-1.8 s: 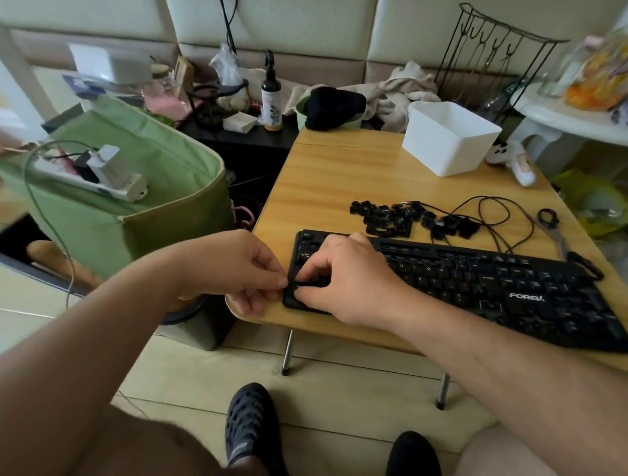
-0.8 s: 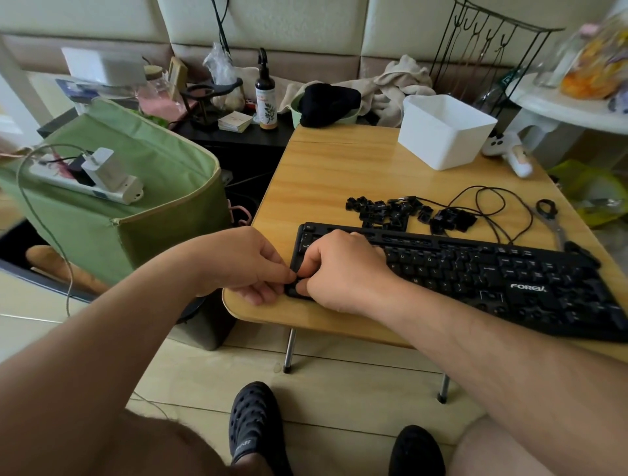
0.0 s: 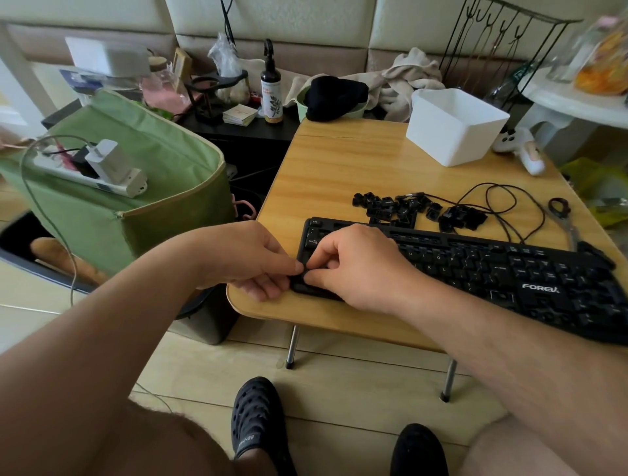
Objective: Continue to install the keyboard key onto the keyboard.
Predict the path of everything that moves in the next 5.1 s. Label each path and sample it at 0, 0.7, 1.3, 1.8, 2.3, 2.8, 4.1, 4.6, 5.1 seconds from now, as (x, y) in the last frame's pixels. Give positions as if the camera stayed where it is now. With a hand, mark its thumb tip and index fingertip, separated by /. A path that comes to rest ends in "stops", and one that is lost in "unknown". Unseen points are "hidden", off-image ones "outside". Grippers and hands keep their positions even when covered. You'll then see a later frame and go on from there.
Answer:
black keycap: hidden hidden hidden hidden (378, 198) (393, 179) (399, 186) (330, 221) (325, 231)
left hand: (305, 267)/(294, 279) (301, 272)/(293, 280) (312, 267)/(284, 278) (380, 213)/(365, 211) (375, 194)/(372, 204) (385, 176)/(390, 176) (385, 190)/(384, 200) (312, 220)/(315, 219) (325, 222)/(317, 218)
right hand: (300, 273)/(310, 272) (299, 269)/(304, 276) (353, 217)/(357, 223) (391, 214)/(397, 214) (388, 203)/(387, 188) (391, 191)/(392, 167) (395, 195)/(396, 184) (325, 225)/(329, 220) (320, 240)/(326, 236)

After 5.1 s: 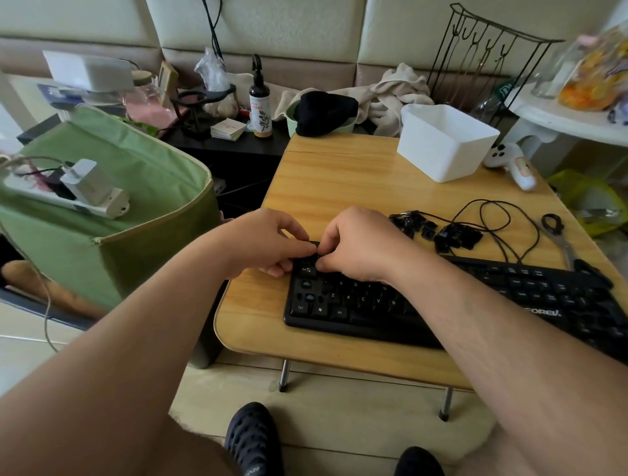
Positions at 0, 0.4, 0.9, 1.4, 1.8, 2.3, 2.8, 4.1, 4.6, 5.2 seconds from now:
left hand: (318, 246)/(309, 241) (318, 252)/(309, 241) (308, 248)/(308, 243) (313, 251)/(307, 243) (316, 257)/(309, 243) (318, 257)/(309, 244) (318, 259)/(307, 245) (318, 255)/(307, 245) (318, 259)/(309, 245) (307, 253)/(307, 248)
right hand: (313, 265)/(319, 261) (318, 265)/(319, 262) (317, 258)/(315, 253) (316, 263)/(318, 257) (313, 261)/(318, 257) (317, 262)/(314, 260) (320, 266)/(319, 262) (321, 264)/(323, 257) (326, 264)/(317, 263) (321, 254)/(320, 258)

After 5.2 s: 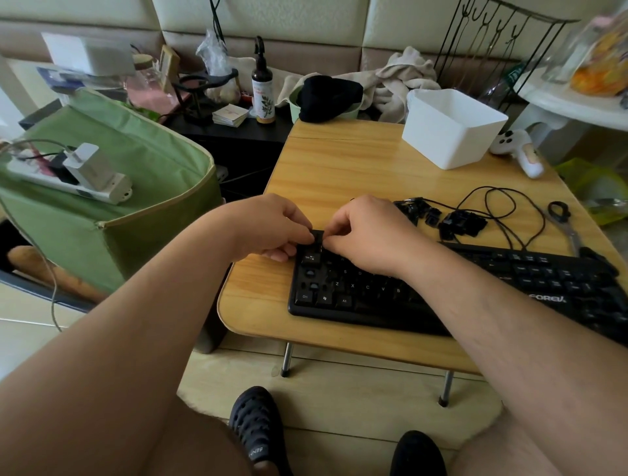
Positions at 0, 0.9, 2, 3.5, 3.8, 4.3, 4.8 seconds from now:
right hand: (324, 239)/(323, 243) (319, 255)/(323, 248) (322, 248)/(323, 255) (348, 247)/(314, 251) (335, 245)/(315, 247) (325, 254)/(321, 247) (328, 246)/(311, 242)

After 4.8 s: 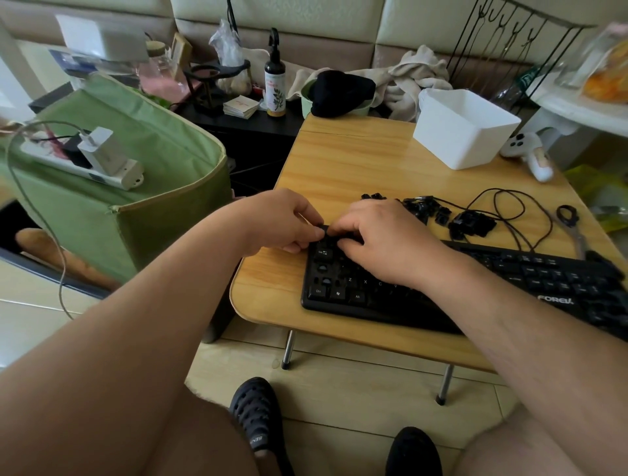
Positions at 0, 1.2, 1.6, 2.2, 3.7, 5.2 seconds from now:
black keycap: (334, 238) (348, 216) (353, 207) (357, 189) (344, 237) (341, 238)
left hand: (322, 234)/(322, 226) (335, 215)/(338, 213) (350, 210)/(347, 206) (348, 197)/(351, 191) (305, 241)/(318, 224) (308, 233)/(319, 225)
right hand: (341, 239)/(323, 234) (353, 214)/(344, 208) (353, 209)/(354, 202) (356, 201)/(356, 184) (343, 243)/(334, 229) (377, 231)/(335, 234)

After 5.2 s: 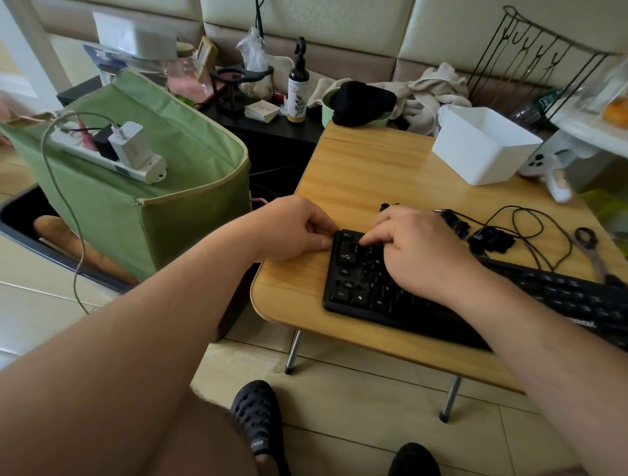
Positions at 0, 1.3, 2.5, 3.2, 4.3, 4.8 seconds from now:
black keycap: hidden hidden (415, 207) (423, 198) (382, 243) hidden
left hand: (329, 238)/(340, 230) (371, 241)/(349, 220) (409, 189)/(409, 207) (409, 192)/(416, 204) (383, 236)/(376, 232) (392, 210)/(396, 203)
right hand: (399, 240)/(357, 241) (443, 229)/(403, 223) (425, 211)/(420, 189) (423, 199)/(422, 196) (381, 243)/(389, 244) (437, 217)/(437, 219)

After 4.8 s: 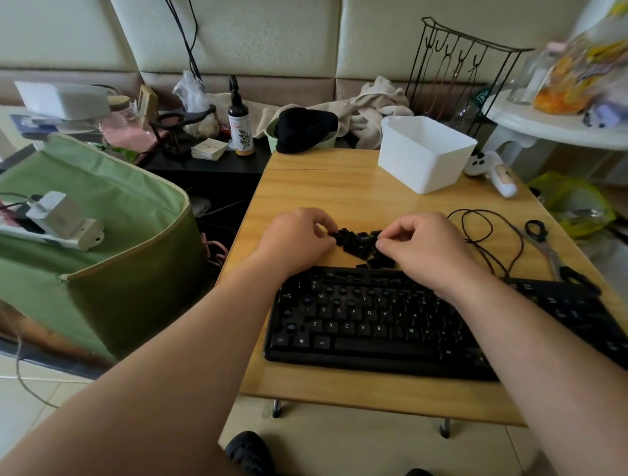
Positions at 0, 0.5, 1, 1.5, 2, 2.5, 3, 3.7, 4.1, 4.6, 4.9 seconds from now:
black keycap: (334, 235) (333, 236) (350, 225) (345, 225) (343, 222) (344, 273) (340, 275) (343, 278) hidden hidden hidden
black keycap: hidden hidden hidden hidden hidden hidden hidden hidden (340, 231) (365, 201) (366, 203)
left hand: (336, 238)/(338, 230) (328, 228)/(331, 235) (342, 216)/(349, 241) (334, 226)/(349, 232) (331, 222)/(342, 225) (320, 252)/(324, 253) (339, 263)/(326, 270) (323, 242)/(325, 244) (331, 228)/(350, 222) (357, 205)/(377, 206) (359, 208)/(372, 215)
right hand: (378, 240)/(377, 243) (371, 237)/(366, 235) (351, 231)/(349, 216) (347, 231)/(345, 217) (351, 228)/(342, 215) (341, 276)/(344, 275) (341, 282)/(345, 280) (344, 281)/(335, 282) (376, 242)/(367, 245) (373, 218)/(373, 195) (373, 213)/(373, 194)

